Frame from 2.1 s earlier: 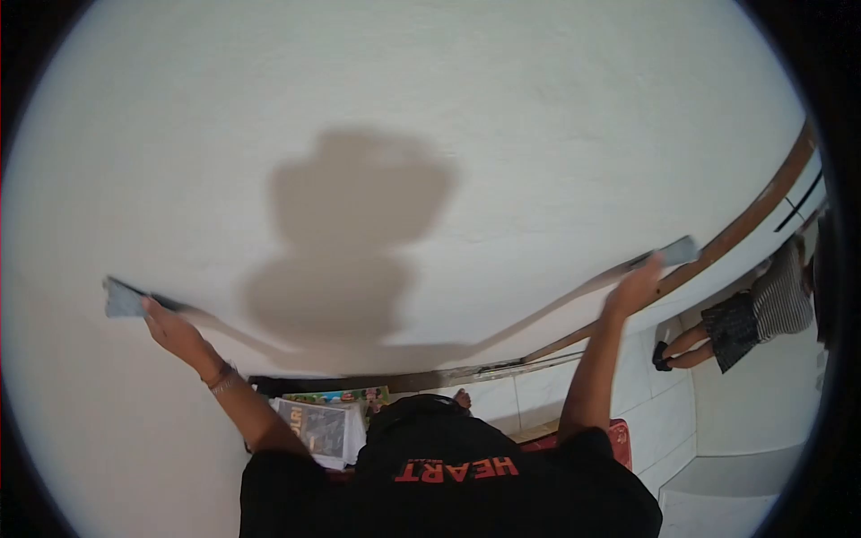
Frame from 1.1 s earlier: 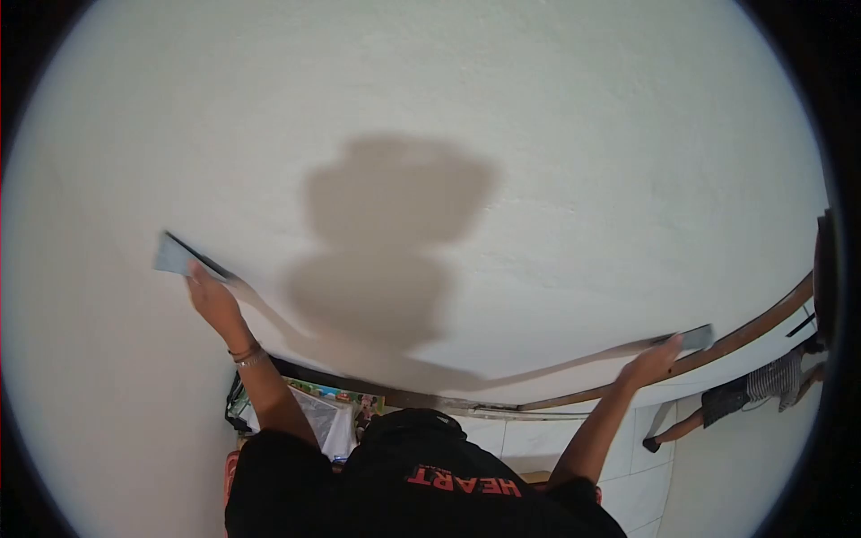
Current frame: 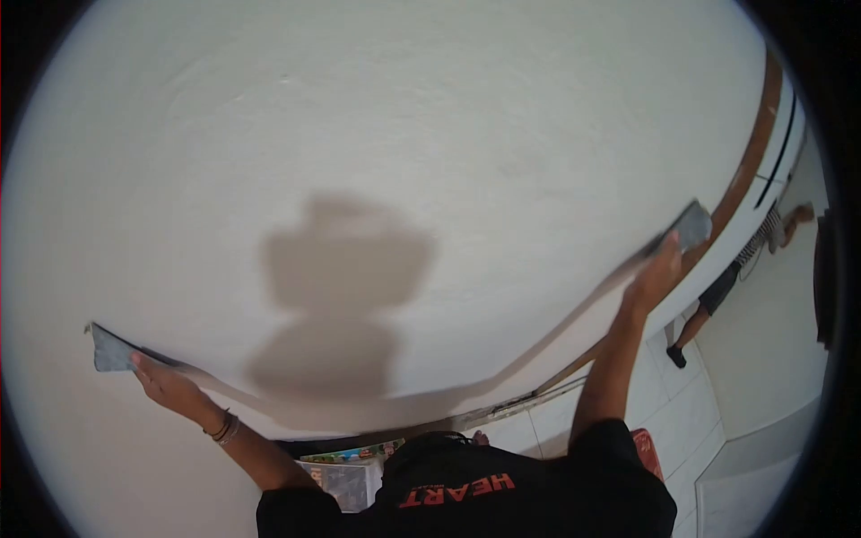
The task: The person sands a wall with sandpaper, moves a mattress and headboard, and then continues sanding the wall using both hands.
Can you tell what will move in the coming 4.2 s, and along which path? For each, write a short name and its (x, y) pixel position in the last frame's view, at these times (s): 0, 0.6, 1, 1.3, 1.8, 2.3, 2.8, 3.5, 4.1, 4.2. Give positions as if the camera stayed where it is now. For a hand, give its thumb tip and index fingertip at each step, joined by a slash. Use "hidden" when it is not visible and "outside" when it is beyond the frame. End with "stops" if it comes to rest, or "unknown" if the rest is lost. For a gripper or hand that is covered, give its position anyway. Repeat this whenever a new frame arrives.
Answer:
yellow and gray sandpaper sheet: (114, 351) (128, 301) (133, 286) (232, 272) (291, 222) (75, 80) hidden outside hidden hidden
yellow and gray sandpaper sheet: (690, 227) (667, 200) (674, 207) (530, 249) (538, 221) (704, 51) outside outside (708, 15) outside
left hand: (134, 349)/(139, 337) (168, 307)/(159, 303) (164, 292)/(159, 288) (266, 295)/(225, 274) (314, 258)/(263, 222) (102, 82)/(71, 96) unknown
right hand: (675, 233)/(660, 230) (631, 215)/(634, 209) (647, 216)/(650, 214) (537, 279)/(528, 254) (543, 240)/(532, 216) (690, 56)/(706, 58) outside unknown

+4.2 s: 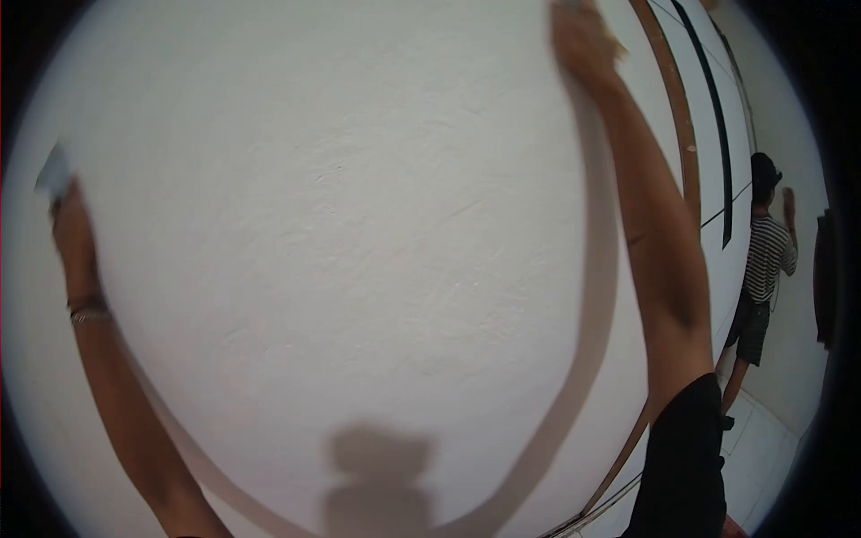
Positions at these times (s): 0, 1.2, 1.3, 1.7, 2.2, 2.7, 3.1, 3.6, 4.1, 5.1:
yellow and gray sandpaper sheet: (55, 172) (214, 48) (122, 95) (111, 138) (87, 209) (291, 123) hidden (45, 158) (143, 134) (165, 126)
yellow and gray sandpaper sheet: (592, 16) hidden hidden (574, 36) (625, 78) (397, 97) (690, 91) hidden hidden hidden
left hand: (77, 185)/(70, 179) (216, 69)/(227, 42) (140, 131)/(134, 112) (131, 157)/(114, 153) (112, 228)/(105, 213) (272, 164)/(285, 115) (16, 280)/(20, 273) (57, 231)/(55, 196) (159, 160)/(144, 118) (173, 159)/(159, 136)
right hand: (553, 26)/(561, 4) (383, 24)/(369, 7) (474, 31)/(468, 18) (555, 51)/(560, 46) (610, 100)/(601, 91) (407, 134)/(406, 92) (679, 112)/(679, 114) (588, 48)/(580, 51) (399, 72)/(418, 18) (401, 28)/outside

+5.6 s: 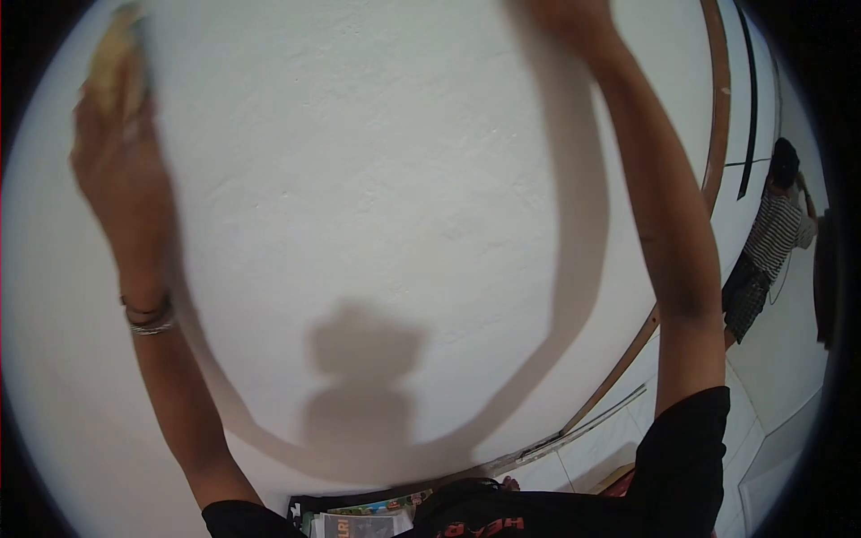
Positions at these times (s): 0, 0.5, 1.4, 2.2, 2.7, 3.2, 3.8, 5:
yellow and gray sandpaper sheet: (121, 65) (64, 152) (87, 59) (235, 54) (186, 77) (227, 91) (157, 98) (87, 177)
yellow and gray sandpaper sheet: hidden (649, 7) hidden hidden hidden hidden (584, 39) (665, 47)
left hand: (148, 112)/(143, 71) (96, 166)/(68, 164) (111, 67)/(93, 56) (217, 68)/(218, 20) (216, 79)/(197, 53) (255, 108)/(234, 66) (184, 124)/(163, 111) (129, 204)/(78, 192)
right hand: outside (611, 27)/(628, 27) outside outside (406, 4)/outside (439, 39)/(443, 0) (556, 32)/(584, 20) (635, 50)/(640, 37)

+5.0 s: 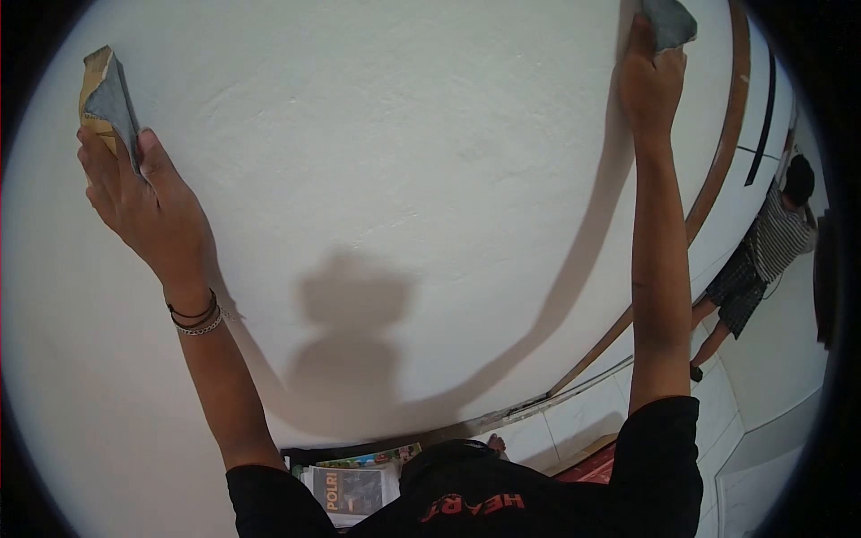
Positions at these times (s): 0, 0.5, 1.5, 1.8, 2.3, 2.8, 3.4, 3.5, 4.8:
yellow and gray sandpaper sheet: (109, 108) (99, 103) (95, 228) (246, 211) (176, 307) (210, 94) (150, 278) (157, 283) (250, 350)
yellow and gray sandpaper sheet: (669, 24) (683, 24) (704, 136) (539, 186) (675, 188) (514, 101) (677, 96) (676, 99) (606, 265)
left hand: (152, 130)/(96, 125) (150, 137)/(97, 110) (153, 230)/(106, 223) (307, 243)/(246, 213) (226, 322)/(169, 321) (242, 129)/(211, 55) (207, 296)/(130, 291) (213, 299)/(136, 296) (311, 354)/(247, 363)
right hand: (639, 22)/(646, 13) (651, 27)/(661, 14) (674, 147)/(682, 143) (539, 216)/(545, 162) (649, 209)/(667, 195) (521, 123)/(512, 48) (646, 130)/(655, 91) (647, 132)/(660, 89) (550, 300)/(578, 290)

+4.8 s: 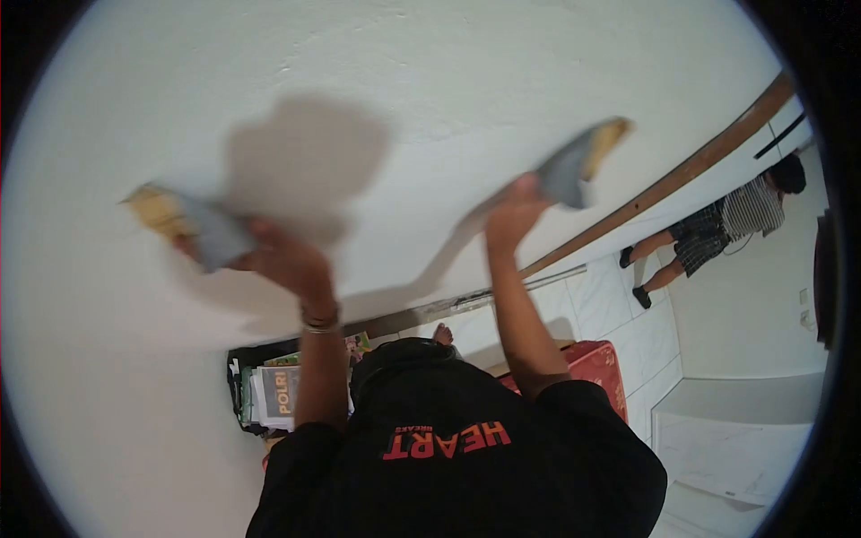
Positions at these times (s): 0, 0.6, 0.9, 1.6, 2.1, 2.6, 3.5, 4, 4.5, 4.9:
yellow and gray sandpaper sheet: (191, 226) (216, 224) (174, 220) (306, 213) (306, 284) (353, 199) (217, 309) (158, 393) (132, 371) (116, 299)
yellow and gray sandpaper sheet: (581, 161) (586, 165) (626, 157) (541, 173) (540, 236) (462, 188) (614, 191) (623, 238) (601, 228) (649, 121)
left hand: (258, 221)/(189, 243) (256, 214)/(233, 217) (216, 204)/(218, 204) (321, 204)/(287, 212) (302, 272)/(301, 263) (357, 216)/(327, 204) (263, 302)/(236, 303) (190, 387)/(165, 379) (162, 398)/(133, 388) (143, 307)/(122, 302)
right hand: (518, 182)/(547, 179) (561, 174)/(580, 166) (597, 154)/(621, 151) (513, 182)/(547, 168) (539, 224)/(527, 222) (458, 205)/(465, 179) (552, 204)/(552, 193) (553, 251)/(569, 220) (545, 272)/(583, 224) (574, 155)/(615, 124)

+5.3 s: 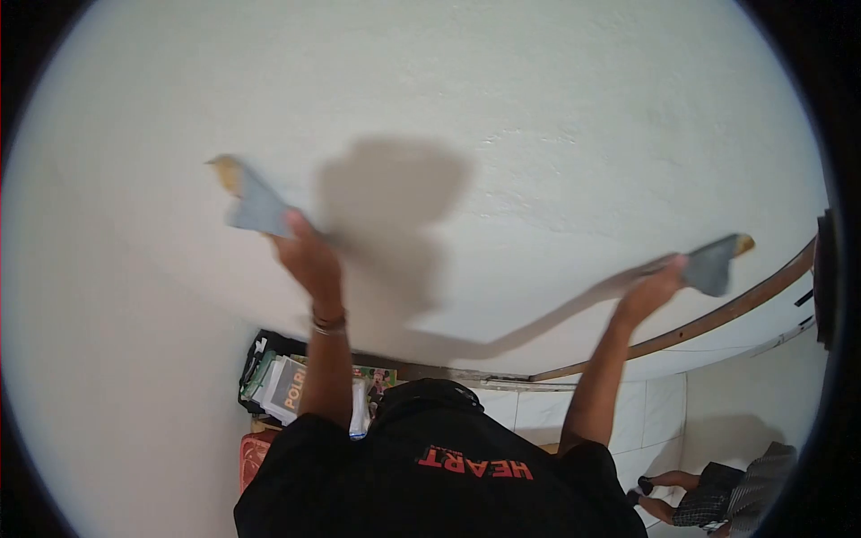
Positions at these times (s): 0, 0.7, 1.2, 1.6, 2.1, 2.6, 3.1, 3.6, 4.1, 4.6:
yellow and gray sandpaper sheet: (252, 199) (227, 157) (219, 140) (271, 130) (271, 89) (309, 108) (319, 100) (342, 87) (319, 124) (327, 125)
yellow and gray sandpaper sheet: (714, 262) (691, 233) (731, 233) (684, 238) (709, 234) (730, 260) (724, 239) (712, 193) (570, 131) (664, 4)
left hand: (295, 217)/(277, 203) (275, 166)/(262, 158) (277, 146)/(262, 145) (324, 140)/(289, 140) (332, 105)/(308, 116) (367, 128)/(318, 133) (378, 130)/(327, 132) (402, 116)/(340, 112) (369, 149)/(319, 133) (355, 148)/(313, 119)
right hand: (671, 258)/(683, 253) (656, 239)/(678, 229) (691, 230)/(706, 228) (649, 251)/(675, 240) (677, 244)/(691, 242) (692, 245)/(701, 254) (680, 235)/(679, 231) (650, 195)/(669, 187) (515, 201)/(539, 153) (613, 24)/outside

